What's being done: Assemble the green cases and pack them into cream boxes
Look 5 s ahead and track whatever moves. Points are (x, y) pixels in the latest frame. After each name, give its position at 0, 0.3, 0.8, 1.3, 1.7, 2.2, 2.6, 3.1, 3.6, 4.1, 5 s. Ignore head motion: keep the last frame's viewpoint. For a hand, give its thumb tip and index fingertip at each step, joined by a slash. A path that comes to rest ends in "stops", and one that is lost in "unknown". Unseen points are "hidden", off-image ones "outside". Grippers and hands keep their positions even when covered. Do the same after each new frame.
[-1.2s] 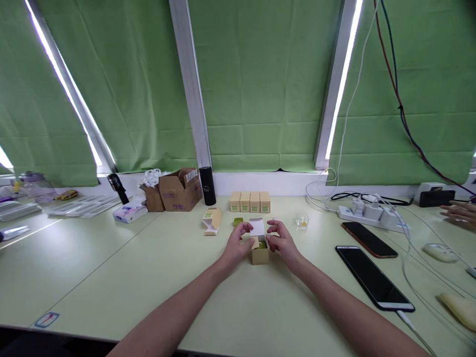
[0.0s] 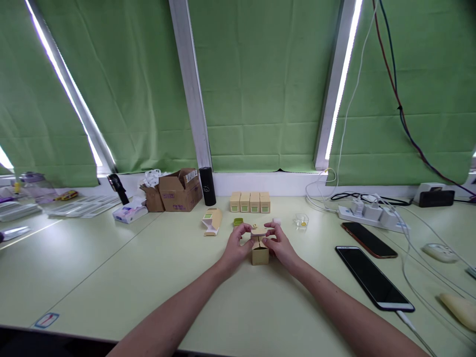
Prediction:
cream cardboard box: (260, 251) (260, 252) (260, 252) (258, 253) (259, 252) (258, 252) (258, 252) (258, 250) (260, 242) (263, 240) (274, 212)
left hand: (255, 239)/(253, 233) (255, 241)/(254, 238) (256, 240)/(254, 239) (253, 235)/(256, 235) (256, 237)/(257, 235) (256, 240)/(257, 235) (256, 242)/(257, 235) (256, 242)/(258, 229) (251, 232)/(252, 228) (249, 236)/(250, 230) (245, 237)/(249, 230)
right hand: (262, 239)/(265, 228) (264, 240)/(265, 228) (263, 241)/(260, 238) (263, 245)/(262, 243) (264, 246)/(263, 248) (265, 253)/(262, 253) (265, 253)/(263, 255) (271, 240)/(268, 230) (273, 239)/(270, 225) (277, 247)/(272, 234) (279, 219)/(277, 206)

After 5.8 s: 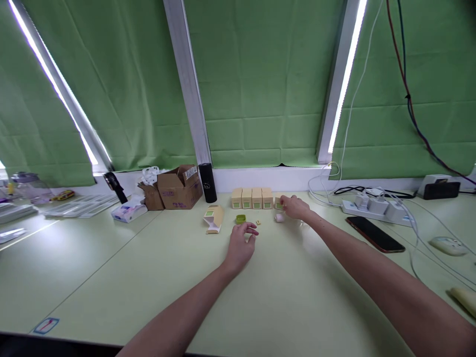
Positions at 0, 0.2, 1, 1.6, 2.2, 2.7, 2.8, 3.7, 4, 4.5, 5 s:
green plastic case: (240, 218) (240, 218) (240, 218) (240, 218) (240, 218) (243, 219) (246, 218) (266, 232) stops
left hand: (252, 237)/(256, 229) (252, 237)/(256, 229) (256, 241)/(261, 236) (249, 234)/(254, 230) (238, 226)/(236, 210) (241, 224)/(242, 210) (243, 224)/(246, 210) (259, 241)/(261, 224) (259, 237)/(261, 224) (259, 231)/(258, 223) (258, 229)/(262, 229)
right hand: (284, 208)/(283, 204) (283, 208)/(281, 204) (286, 201)/(282, 197) (272, 244)/(266, 239) (269, 247)/(264, 242) (269, 247)/(263, 241) (269, 246)/(264, 238) (271, 240)/(268, 225) (271, 237)/(270, 224) (269, 240)/(266, 220) (268, 238)/(266, 223)

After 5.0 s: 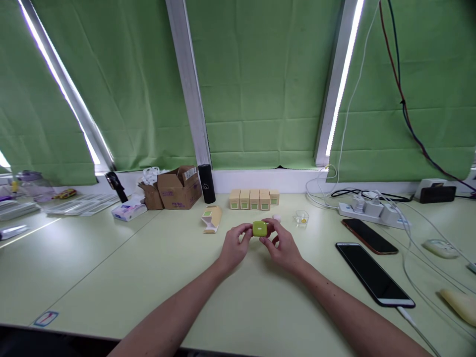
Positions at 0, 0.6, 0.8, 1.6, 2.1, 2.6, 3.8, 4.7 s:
green plastic case: (260, 229) (262, 228) (263, 228) (247, 221) (248, 222) (250, 223) (256, 229) (259, 234)
small metal prong piece: (255, 223) (255, 223) (255, 223) (255, 223) (255, 224) (265, 231) (269, 229) (262, 233)
left hand: (253, 229)/(257, 230) (254, 233)/(258, 232) (256, 236)/(258, 230) (249, 229)/(245, 216) (251, 230)/(244, 217) (253, 231)/(246, 218) (257, 238)/(252, 223) (260, 244)/(262, 227)
right hand: (263, 238)/(261, 224) (263, 235)/(264, 225) (264, 234)/(264, 226) (265, 239)/(258, 236) (263, 235)/(255, 231) (269, 233)/(262, 233) (268, 228)/(270, 226) (269, 232)/(262, 233)

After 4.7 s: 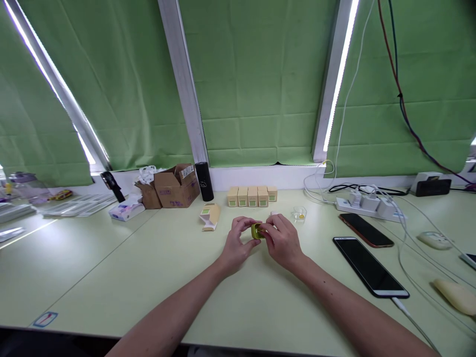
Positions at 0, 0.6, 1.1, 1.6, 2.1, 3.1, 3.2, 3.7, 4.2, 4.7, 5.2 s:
left hand: (258, 241)/(259, 224) (259, 242)/(260, 225) (259, 243)/(260, 226) (258, 241)/(259, 225) (258, 238)/(255, 221) (253, 229)/(253, 232) (253, 229)/(253, 232) (251, 229)/(252, 232) (251, 228)/(251, 231) (251, 227)/(250, 231) (248, 225)/(249, 227)
right hand: (266, 229)/(260, 229) (266, 231)/(260, 234) (264, 232)/(259, 236) (265, 232)/(257, 232) (265, 236)/(255, 220) (266, 235)/(256, 224) (266, 235)/(256, 224) (265, 235)/(256, 223) (265, 235)/(257, 223) (265, 234)/(257, 221) (267, 232)/(260, 218)

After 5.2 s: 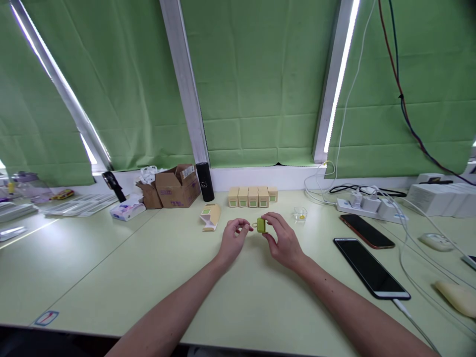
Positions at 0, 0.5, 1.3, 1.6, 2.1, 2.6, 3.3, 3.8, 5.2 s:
green plastic case: (261, 225) (259, 227) (259, 228) (258, 228) (258, 227) (258, 226) (261, 228) (257, 226) (250, 221)
left hand: (249, 225)/(249, 227) (255, 236)/(256, 219) (253, 234)/(255, 222) (254, 234)/(255, 222) (253, 233)/(254, 221) (254, 233)/(254, 220) (255, 237)/(262, 222) (256, 234)/(255, 221) (252, 228)/(247, 215)
right hand: (268, 232)/(260, 218) (266, 234)/(257, 226) (266, 233)/(253, 229) (266, 233)/(255, 229) (266, 233)/(255, 232) (265, 233)/(254, 229) (266, 220)/(265, 230) (268, 222)/(269, 232) (273, 216)/(270, 218)

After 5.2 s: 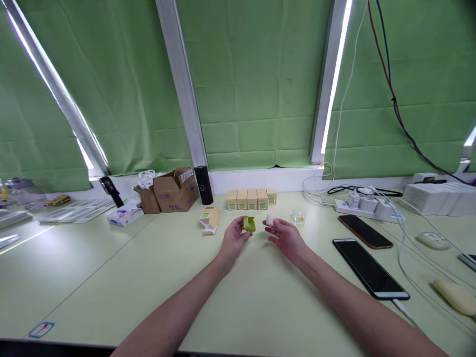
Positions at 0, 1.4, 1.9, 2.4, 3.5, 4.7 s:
green plastic case: (249, 224) (253, 231) (255, 233) (257, 233) (254, 226) (252, 230)
white plastic insert: (269, 221) (263, 230) (263, 233) (263, 233) (259, 231) (256, 234)
left hand: (252, 231)/(247, 218) (256, 242)/(253, 225) (257, 244)/(256, 227) (258, 243)/(255, 228) (256, 235)/(257, 219) (257, 231)/(258, 222)
right hand: (272, 219)/(270, 220) (261, 229)/(261, 228) (259, 232)/(259, 232) (260, 229)/(258, 232) (256, 238)/(260, 232) (260, 236)/(251, 227)

